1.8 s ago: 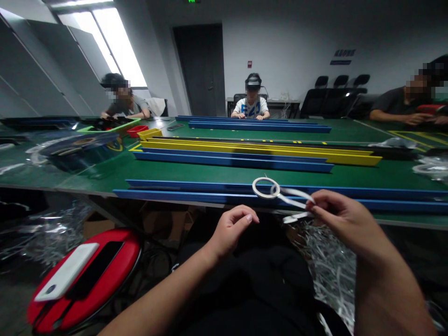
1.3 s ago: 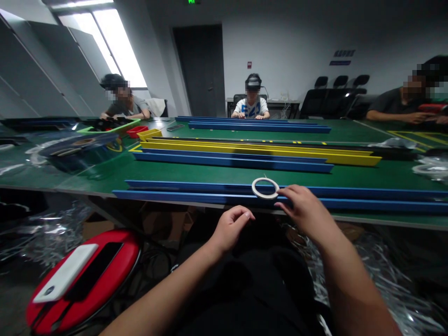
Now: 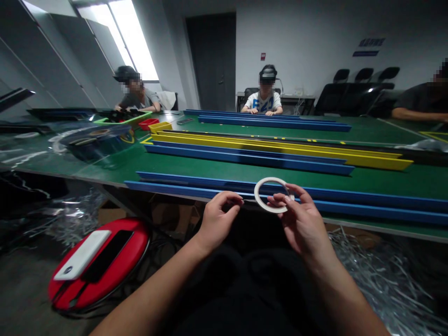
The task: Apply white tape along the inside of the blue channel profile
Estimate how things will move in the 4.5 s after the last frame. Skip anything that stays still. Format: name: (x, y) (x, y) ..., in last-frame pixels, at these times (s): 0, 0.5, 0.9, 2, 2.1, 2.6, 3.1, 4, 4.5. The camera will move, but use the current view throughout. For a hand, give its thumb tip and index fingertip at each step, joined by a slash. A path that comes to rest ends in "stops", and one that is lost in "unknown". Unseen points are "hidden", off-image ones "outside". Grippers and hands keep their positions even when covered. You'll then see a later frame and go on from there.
white tape roll: (273, 195) (249, 187) (244, 185) (250, 176) (250, 167) (260, 193) (279, 183) (290, 183) (263, 189)
left hand: (239, 204)/(241, 201) (209, 183)/(206, 180) (192, 184)/(197, 182) (192, 170)/(191, 172) (197, 172)/(194, 174) (202, 175)/(198, 177) (200, 180)/(196, 182) (230, 180)/(230, 181) (198, 176)/(198, 174)
right hand: (286, 194)/(288, 184) (259, 190)/(262, 192) (251, 177)/(248, 169) (262, 186)/(250, 179) (257, 185)/(252, 176) (259, 178)/(258, 177) (281, 168)/(285, 164) (290, 164)/(283, 166) (263, 173)/(260, 178)

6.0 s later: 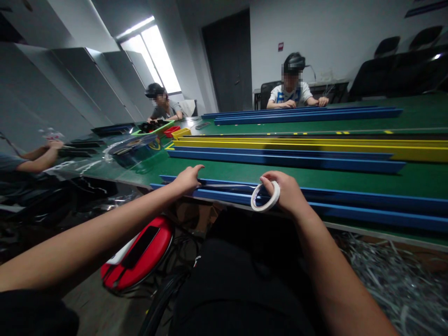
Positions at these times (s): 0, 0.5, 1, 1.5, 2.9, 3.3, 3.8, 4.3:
white tape roll: (265, 196) (264, 196) (263, 199) (266, 196) (317, 183) (311, 192) stops
left hand: (200, 185)/(203, 168) (202, 183)/(204, 168) (201, 183)/(203, 172) (202, 185)/(207, 181) (207, 185)/(216, 183) (207, 186)/(217, 183) (210, 186)/(219, 183) (221, 187)/(229, 186)
right hand: (262, 179)/(261, 181) (262, 180)/(261, 182) (263, 188)/(260, 188) (266, 188)/(261, 187) (313, 181)/(317, 182) (314, 192)/(311, 188) stops

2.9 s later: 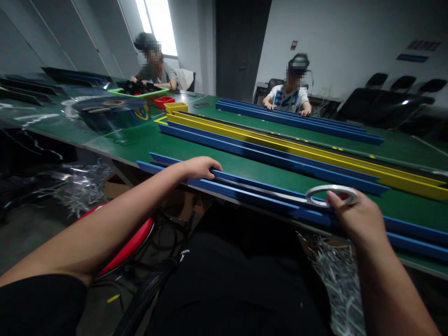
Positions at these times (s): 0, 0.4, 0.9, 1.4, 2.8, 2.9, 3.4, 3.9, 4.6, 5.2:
white tape roll: (332, 196) (321, 202) (317, 202) (318, 202) (320, 202) (321, 201) (320, 201) (327, 197) (347, 211) (353, 214)
left hand: (211, 176)/(221, 175) (211, 176)/(221, 175) (215, 178)/(224, 176) (228, 181)/(236, 181) (260, 190)/(263, 185) (260, 190)/(263, 184) (276, 196)/(282, 192) (280, 196)/(285, 192) stops
right hand: (330, 194)/(331, 195) (325, 204)/(320, 198) (323, 204)/(316, 197) (324, 203)/(317, 197) (330, 203)/(321, 195) (331, 204)/(322, 195) (331, 205)/(323, 195) (335, 197)/(333, 194) (343, 205)/(351, 211) (349, 209)/(359, 215)

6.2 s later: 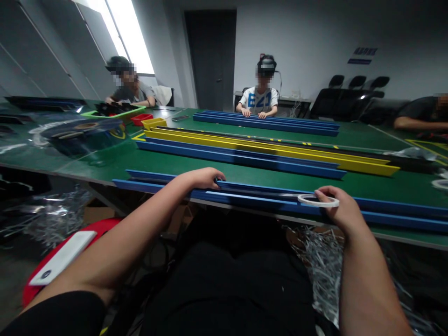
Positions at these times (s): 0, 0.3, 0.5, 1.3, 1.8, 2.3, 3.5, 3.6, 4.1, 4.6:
white tape roll: (318, 201) (320, 202) (322, 201) (315, 199) (313, 200) (267, 193) (265, 187) (265, 187) (265, 187) (279, 192)
long blue channel profile: (287, 201) (287, 201) (287, 201) (287, 201) (280, 199) (237, 193) stops
left hand: (218, 189)/(225, 182) (199, 182)/(203, 177) (185, 173)/(187, 172) (234, 203)/(227, 182) (230, 200)/(224, 180) (190, 194)/(188, 177) (219, 186)/(227, 183) (221, 186)/(229, 184) (236, 189)/(243, 184) (235, 188)/(242, 183)
right hand: (315, 192)/(317, 195) (317, 193)/(319, 194) (317, 193)/(319, 194) (315, 195)/(315, 194) (312, 192)/(312, 192) (267, 190)/(268, 188) (265, 189)/(269, 189) (265, 189)/(269, 189) (266, 189)/(269, 189) (277, 185)/(281, 190)

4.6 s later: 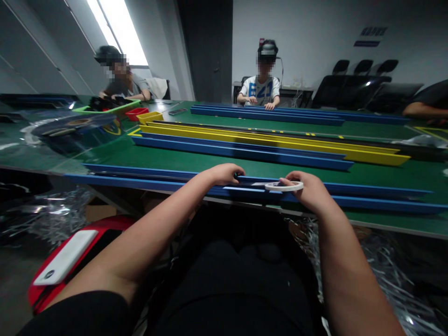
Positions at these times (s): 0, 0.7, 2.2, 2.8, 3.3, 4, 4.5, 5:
white tape roll: (284, 186) (295, 186) (287, 188) (264, 190) (282, 191) (298, 185) (293, 184) (290, 184)
long blue channel profile: (238, 188) (238, 188) (224, 186) (200, 184) stops
left hand: (237, 183)/(244, 177) (238, 183)/(244, 177) (255, 185)/(256, 183) (233, 183)/(236, 178) stops
right hand: (282, 178)/(286, 183) (296, 185)/(300, 189) (286, 183)/(291, 191) (265, 182)/(274, 193) (280, 177)/(285, 191) (299, 179)/(301, 184) (296, 182)/(294, 179) (295, 182)/(290, 180)

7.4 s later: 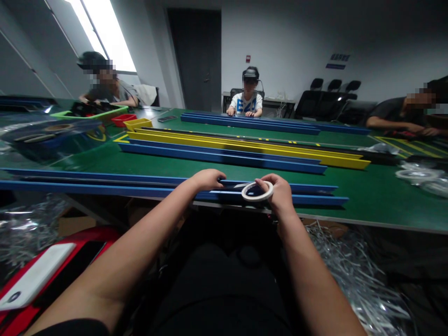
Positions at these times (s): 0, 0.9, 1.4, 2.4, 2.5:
white tape roll: (258, 190) (283, 187) (281, 186) stops
left hand: (222, 187)/(225, 183) (223, 187)/(224, 183) (223, 187)/(224, 183) (246, 188)/(250, 185) (248, 188)/(251, 185)
right hand: (256, 180)/(259, 184) (282, 183)/(286, 187) (283, 186)/(285, 177) (282, 185)/(279, 184) (283, 185)/(279, 184)

